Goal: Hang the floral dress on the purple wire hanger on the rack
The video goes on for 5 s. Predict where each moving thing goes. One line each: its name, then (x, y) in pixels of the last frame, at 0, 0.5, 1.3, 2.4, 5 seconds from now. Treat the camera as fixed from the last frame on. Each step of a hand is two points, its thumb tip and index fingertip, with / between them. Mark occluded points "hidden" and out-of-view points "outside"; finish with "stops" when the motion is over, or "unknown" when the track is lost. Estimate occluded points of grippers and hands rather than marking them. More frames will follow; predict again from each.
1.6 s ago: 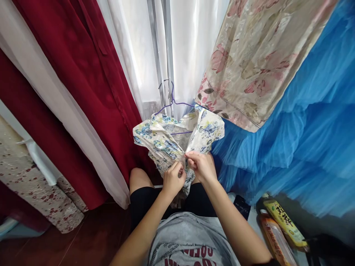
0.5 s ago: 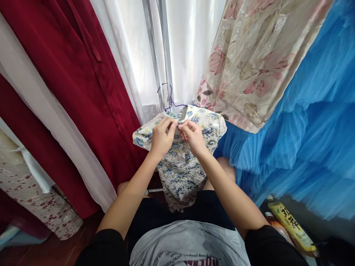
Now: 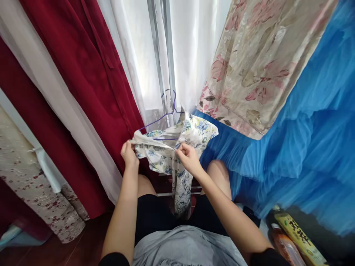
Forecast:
white dress with blue floral print: (179, 151) (195, 160) (185, 190) (169, 158) (178, 152)
purple wire hanger: (175, 115) (175, 115) (175, 115) (175, 115) (191, 99)
left hand: (131, 138)/(133, 141) (173, 149)/(175, 151) (182, 174)/(186, 179) (139, 138)/(141, 137) (139, 113)/(131, 99)

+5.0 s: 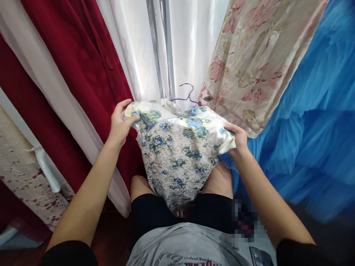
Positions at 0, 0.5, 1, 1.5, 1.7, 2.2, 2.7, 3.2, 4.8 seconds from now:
white dress with blue floral print: (177, 151) (172, 158) (167, 164) (163, 170) (163, 169) (165, 163) (169, 159) (175, 158) (180, 166)
purple wire hanger: (189, 100) (182, 106) (173, 112) (162, 119) stops
right hand: (224, 126)/(219, 123) (191, 225)/(177, 201) (191, 200)/(183, 203) (185, 174)/(185, 176) (177, 170)/(183, 170) (179, 170)/(182, 176) (175, 175)/(178, 182) (167, 127)/(168, 134) (187, 160)/(188, 163)

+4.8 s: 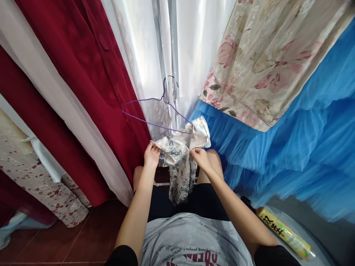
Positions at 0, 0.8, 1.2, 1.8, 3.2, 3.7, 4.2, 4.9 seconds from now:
white dress with blue floral print: (182, 159) (201, 161) (169, 158) (178, 154) (169, 155) (116, 201) (166, 151) (169, 144)
purple wire hanger: (163, 107) (163, 107) (163, 107) (163, 107) (138, 109) (117, 136) (185, 96) (177, 102)
left hand: (156, 140)/(156, 143) (180, 176)/(175, 179) (144, 147)/(139, 155) (137, 140)/(137, 145) (141, 110)/(133, 122) (146, 108)/(152, 121) (132, 120)/(148, 121) (168, 162)/(164, 153)
right hand: (189, 153)/(191, 157) (208, 129)/(210, 127) (181, 116)/(185, 118) (188, 114)/(186, 112) (191, 104)/(186, 117) (171, 155)/(162, 123) (204, 128)/(207, 109) (201, 119)/(205, 97)

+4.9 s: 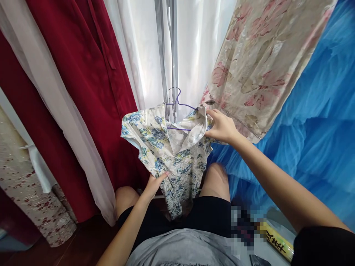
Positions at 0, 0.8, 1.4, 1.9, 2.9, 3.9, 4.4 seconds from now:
white dress with blue floral print: (169, 154) (176, 162) (175, 160) (179, 157) (177, 157) (178, 155) (176, 152)
left hand: (168, 171)/(164, 162) (176, 199)/(171, 188) (163, 190)/(153, 184) (185, 179)/(185, 183) (180, 184)/(182, 186) (187, 191)/(189, 192) (183, 168)/(188, 167)
right hand: (200, 130)/(202, 111) (182, 175)/(185, 175) (185, 177)/(188, 182) (186, 177)/(190, 183) (178, 133)/(179, 131) (185, 127)/(185, 128) (187, 126)/(187, 127)

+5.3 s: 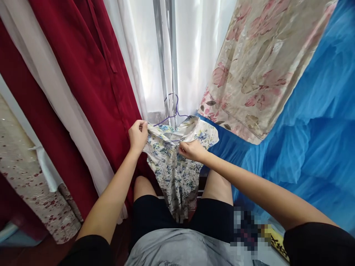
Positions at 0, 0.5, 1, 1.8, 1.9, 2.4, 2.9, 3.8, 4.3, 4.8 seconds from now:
white dress with blue floral print: (179, 163) (184, 157) (183, 185) (178, 188) (174, 188) (169, 164) (167, 163) (176, 163) stops
left hand: (145, 122)/(147, 124) (160, 164)/(159, 166) (191, 158)/(193, 161) (166, 186)/(158, 187) (156, 177)/(147, 180) (140, 141)/(142, 143) (151, 130)/(151, 132) (150, 126)/(146, 127) (143, 132)/(145, 131) (134, 135)/(136, 138)
right hand: (181, 150)/(182, 151) (190, 169)/(190, 168) (184, 192)/(182, 182) (192, 168)/(188, 165) (193, 161)/(192, 157) (187, 138)/(186, 139) (186, 143)/(184, 144) (199, 129)/(202, 128) unknown

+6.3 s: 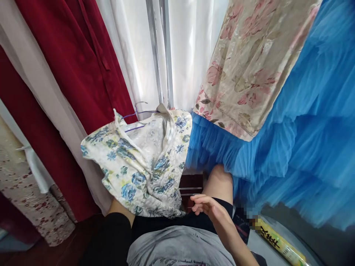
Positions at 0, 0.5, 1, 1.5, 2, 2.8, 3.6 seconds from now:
white dress with blue floral print: hidden hidden (164, 167) (163, 164) (166, 159) (167, 161) (173, 158)
right hand: (212, 205)/(195, 204) (198, 211)/(190, 215) (180, 178)/(180, 180) (177, 179)/(181, 188) (173, 176)/(174, 182) (166, 130)/(169, 136) (170, 157)/(172, 160)

